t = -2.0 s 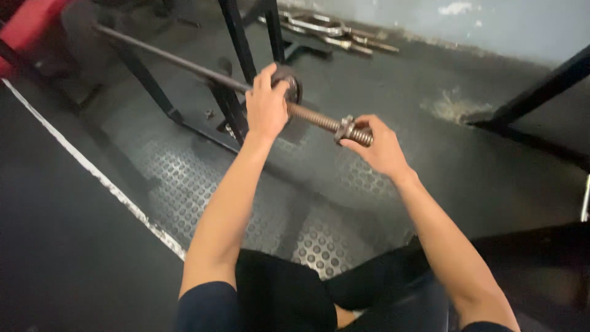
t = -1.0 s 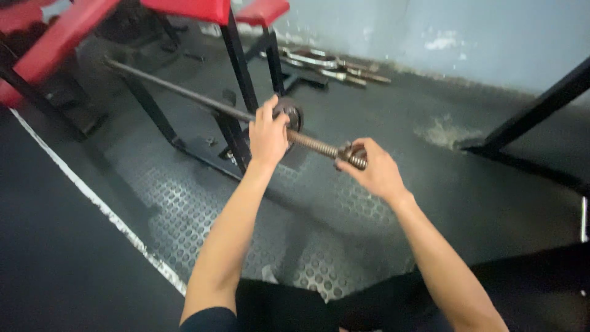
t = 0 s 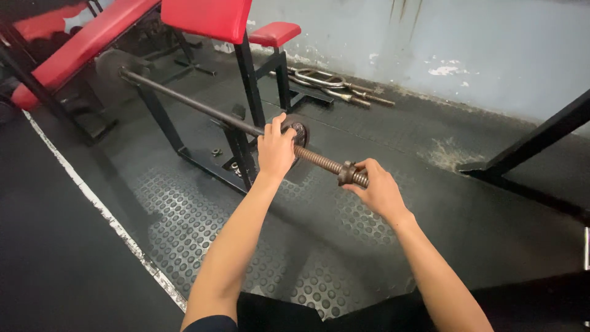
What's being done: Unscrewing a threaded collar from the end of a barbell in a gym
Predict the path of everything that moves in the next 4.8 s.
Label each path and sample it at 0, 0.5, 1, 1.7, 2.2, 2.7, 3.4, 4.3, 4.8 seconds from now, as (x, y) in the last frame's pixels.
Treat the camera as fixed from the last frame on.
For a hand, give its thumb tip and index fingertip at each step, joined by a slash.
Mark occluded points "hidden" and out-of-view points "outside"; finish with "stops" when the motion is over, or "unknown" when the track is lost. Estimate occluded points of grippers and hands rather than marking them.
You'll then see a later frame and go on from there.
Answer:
right hand: (344, 188)/(360, 169) (345, 179)/(360, 172) (347, 185)/(360, 170) (350, 190)/(351, 169) (348, 176)/(358, 170) (350, 189)/(353, 168) (348, 183)/(358, 168) (348, 178)/(357, 171) (348, 186)/(357, 167)

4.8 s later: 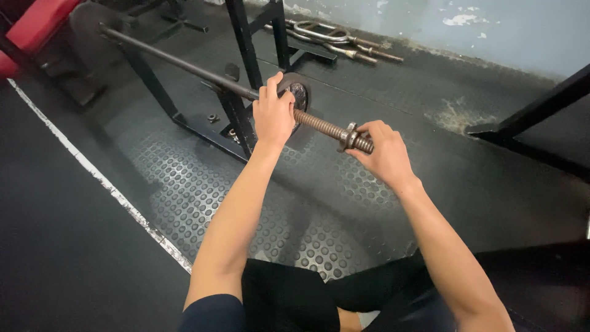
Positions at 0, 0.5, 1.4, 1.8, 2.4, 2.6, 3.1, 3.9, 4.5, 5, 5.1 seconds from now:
right hand: (351, 153)/(361, 132) (349, 146)/(361, 131) (351, 154)/(361, 132) (349, 138)/(360, 135) (349, 141)/(359, 135) (350, 132)/(359, 140) (344, 156)/(345, 129) (336, 156)/(335, 125) (342, 123)/(338, 138) (335, 156)/(322, 124) (339, 149)/(325, 124)

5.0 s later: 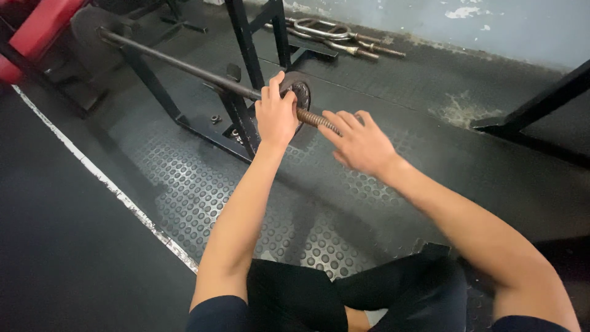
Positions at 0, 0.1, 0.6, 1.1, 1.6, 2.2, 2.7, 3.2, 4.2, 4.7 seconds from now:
right hand: (337, 151)/(322, 120) (341, 144)/(326, 119) (332, 135)/(336, 114) (340, 120)/(336, 113) (339, 149)/(338, 112) (343, 120)/(335, 131) (334, 134)/(324, 116) (341, 115)/(331, 133) (335, 116)/(336, 128) (333, 127)/(342, 112)

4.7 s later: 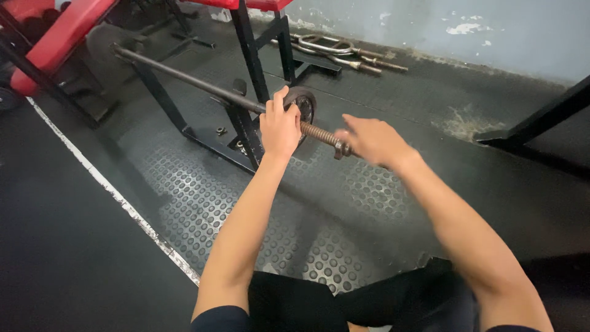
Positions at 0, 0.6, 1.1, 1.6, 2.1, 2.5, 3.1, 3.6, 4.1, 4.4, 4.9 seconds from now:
right hand: (335, 138)/(344, 124) (342, 125)/(345, 153) (332, 149)/(349, 123) (343, 125)/(353, 132) (344, 124)/(353, 149) (332, 147)/(352, 138) (330, 149)/(343, 127) (331, 130)/(345, 133) (339, 123)/(350, 141) (333, 133)/(348, 130) (333, 125)/(353, 152)

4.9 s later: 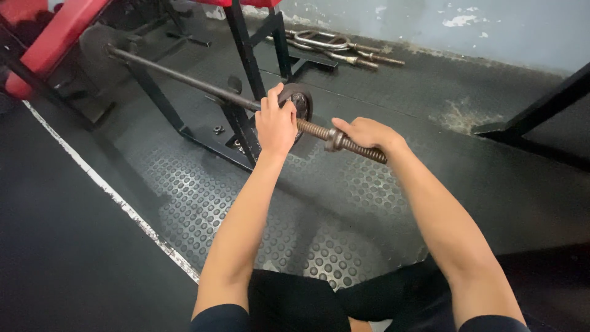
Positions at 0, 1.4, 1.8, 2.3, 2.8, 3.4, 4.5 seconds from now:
right hand: (327, 121)/(348, 148) (315, 141)/(342, 132) (326, 119)/(339, 144) (321, 157)/(334, 126) (328, 123)/(342, 122) (326, 132)/(335, 120) (322, 127)/(335, 123)

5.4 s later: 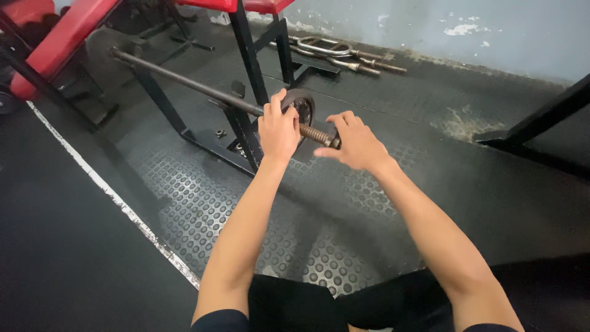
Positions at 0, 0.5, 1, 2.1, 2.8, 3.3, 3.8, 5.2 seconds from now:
right hand: (318, 152)/(331, 123) (324, 153)/(329, 126) (324, 140)/(330, 126) (321, 150)/(330, 126) (326, 137)/(332, 127) (325, 159)/(330, 125) (328, 133)/(338, 131) (320, 139)/(334, 127)

